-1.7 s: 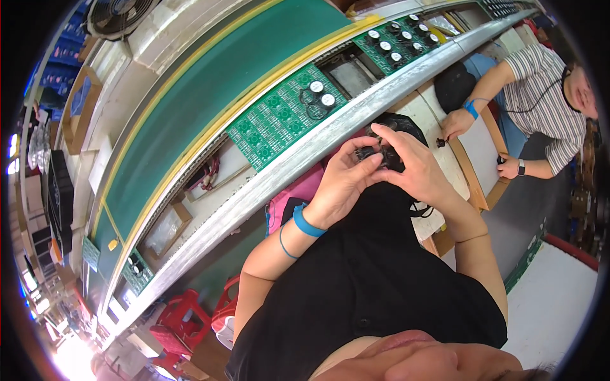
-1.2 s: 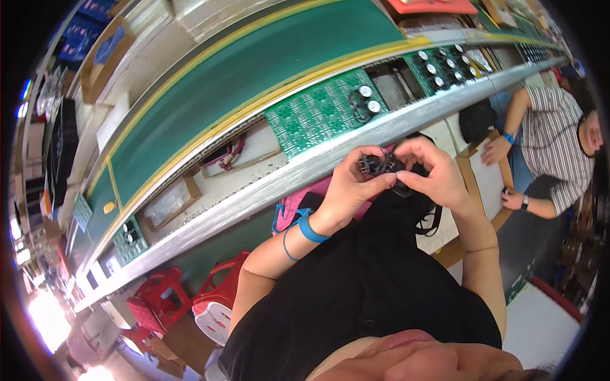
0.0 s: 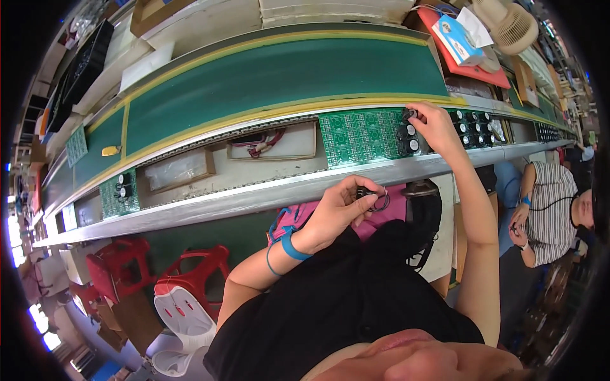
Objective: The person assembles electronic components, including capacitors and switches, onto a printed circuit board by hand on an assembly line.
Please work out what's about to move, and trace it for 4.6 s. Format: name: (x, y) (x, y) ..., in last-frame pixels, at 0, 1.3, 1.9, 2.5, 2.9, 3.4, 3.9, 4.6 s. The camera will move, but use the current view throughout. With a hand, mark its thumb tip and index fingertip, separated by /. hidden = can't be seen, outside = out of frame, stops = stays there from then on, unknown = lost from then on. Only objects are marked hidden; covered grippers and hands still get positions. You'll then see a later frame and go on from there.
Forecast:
black capacitor with silver top and coiled wire: (368, 194) (374, 184) (373, 183) (372, 173) (382, 166) (383, 149) (378, 149) (403, 148)
left hand: (373, 199)/(376, 188) (368, 186)/(379, 177) (361, 178)/(380, 176) (363, 180)/(359, 161) (359, 190)/(359, 174) (343, 178)/(344, 169) stops
right hand: (413, 120)/(410, 104) (409, 120)/(405, 108) (406, 117)/(401, 107) (384, 179)/(372, 159) (384, 184)/(380, 165) (389, 158)/(385, 141) (388, 157)/(381, 141) (448, 211)/(448, 203)

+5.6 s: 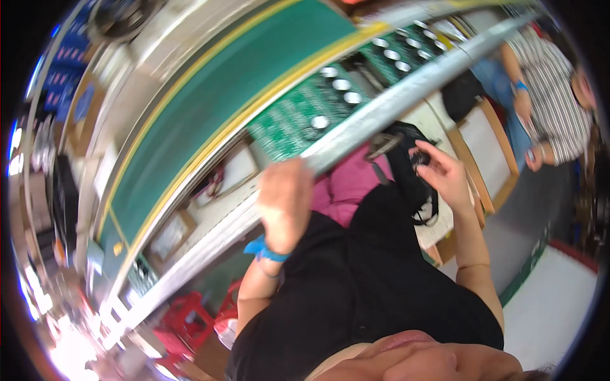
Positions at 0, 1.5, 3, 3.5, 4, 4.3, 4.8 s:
black capacitor with silver top and coiled wire: (420, 158) (320, 106) (321, 107) (311, 107) (316, 107) stops
right hand: (420, 169)/(418, 143) (332, 108)/(321, 98) (333, 112)/(323, 103) (324, 105)/(316, 97) (362, 100)/(341, 86) (456, 118)/(452, 111) (436, 154)/(434, 140)

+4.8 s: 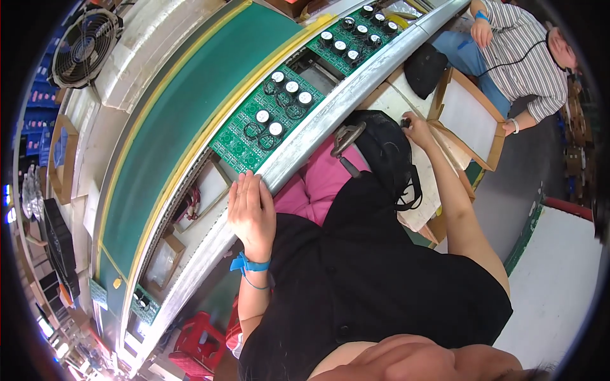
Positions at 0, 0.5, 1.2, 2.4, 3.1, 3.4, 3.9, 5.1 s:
black capacitor with silver top and coiled wire: (405, 123) (348, 109) (256, 100) (255, 100) (257, 103) (246, 107) (246, 107) hidden
black capacitor with silver top and coiled wire: (419, 133) (419, 133) (419, 133) (419, 133) (419, 133) (419, 133) hidden (287, 164)
left hand: (259, 184)/(257, 177) (265, 182)/(261, 175) (276, 181)/(267, 175) (278, 184)/(267, 172) (275, 181)/(267, 173) (267, 183)/(262, 177) (274, 185)/(265, 174) (293, 198)/(275, 176)
right hand: (405, 132)/(401, 118) (360, 119)/(344, 98) (265, 103)/(257, 92) (261, 102)/(254, 91) (267, 104)/(258, 96) (405, 80)/(398, 73) (420, 127)/(421, 130) (298, 168)/(278, 159)

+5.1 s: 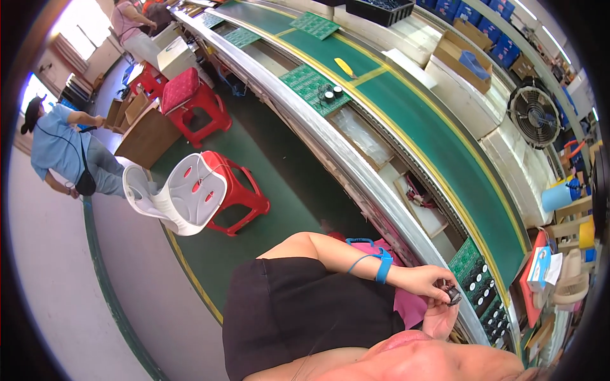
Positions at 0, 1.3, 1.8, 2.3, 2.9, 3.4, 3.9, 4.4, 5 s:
black capacitor with silver top and coiled wire: (450, 292) (445, 289) (440, 291) (436, 294) (436, 288) (437, 285) (435, 279) (433, 265) (435, 259)
left hand: (444, 303)/(453, 289) (442, 280)/(429, 290) (437, 282)/(426, 293) (433, 287)/(418, 296) (321, 125)/(323, 113) (306, 93)/(301, 76) (307, 90)/(298, 75) stops
right hand: (454, 303)/(455, 287) (437, 294)/(452, 280) (433, 296)/(448, 281) (428, 300)/(444, 286) (428, 296)/(444, 284) (428, 292)/(443, 279) (427, 286)/(441, 274) (427, 273)/(439, 261) (428, 266)/(440, 254)

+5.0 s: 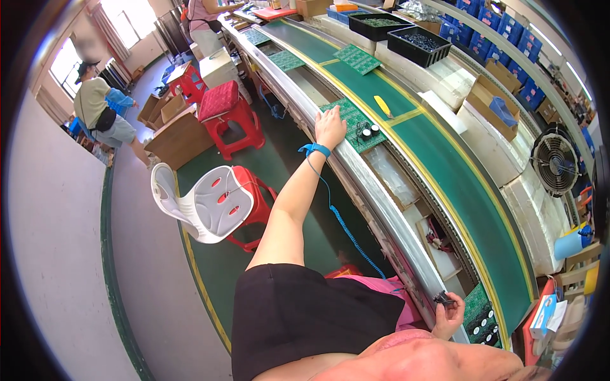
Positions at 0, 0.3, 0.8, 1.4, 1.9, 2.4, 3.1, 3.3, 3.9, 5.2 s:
black capacitor with silver top and coiled wire: (444, 300) (444, 299) (442, 301) (437, 301) (432, 302) (460, 310) (469, 312) (467, 313) (468, 312) (472, 316)
green circuit board with two capacitors: (352, 125) (352, 123) (352, 125) (346, 123) (337, 122) (347, 128) (369, 149) (370, 150) (380, 161) (400, 186)
left hand: (345, 121)/(337, 107) (344, 120)/(336, 105) (344, 121)/(336, 107) (336, 119)/(329, 106) (326, 115)/(319, 104) (332, 116)/(330, 108) (354, 136)/(352, 129) (355, 136)/(353, 130) (364, 148)/(362, 142) (381, 173)/(383, 170)
right hand: (436, 306)/(450, 296) (436, 305)/(450, 295) (434, 307)/(447, 296) (430, 306)/(444, 297) (423, 305)/(435, 296) (455, 317)/(471, 306) (465, 319)/(478, 305) (464, 321)/(476, 307) stops

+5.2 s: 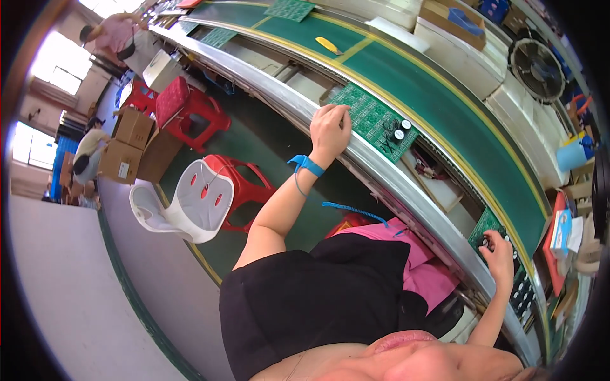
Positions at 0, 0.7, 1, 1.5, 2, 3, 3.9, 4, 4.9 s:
left hand: (347, 114)/(349, 110) (351, 112)/(352, 110) (350, 112)/(351, 110) (350, 112)/(351, 110) (349, 113)/(351, 110) (246, 57)/(213, 54) (248, 55)/(219, 51) (258, 53)/(230, 43) (350, 128)/(367, 118)

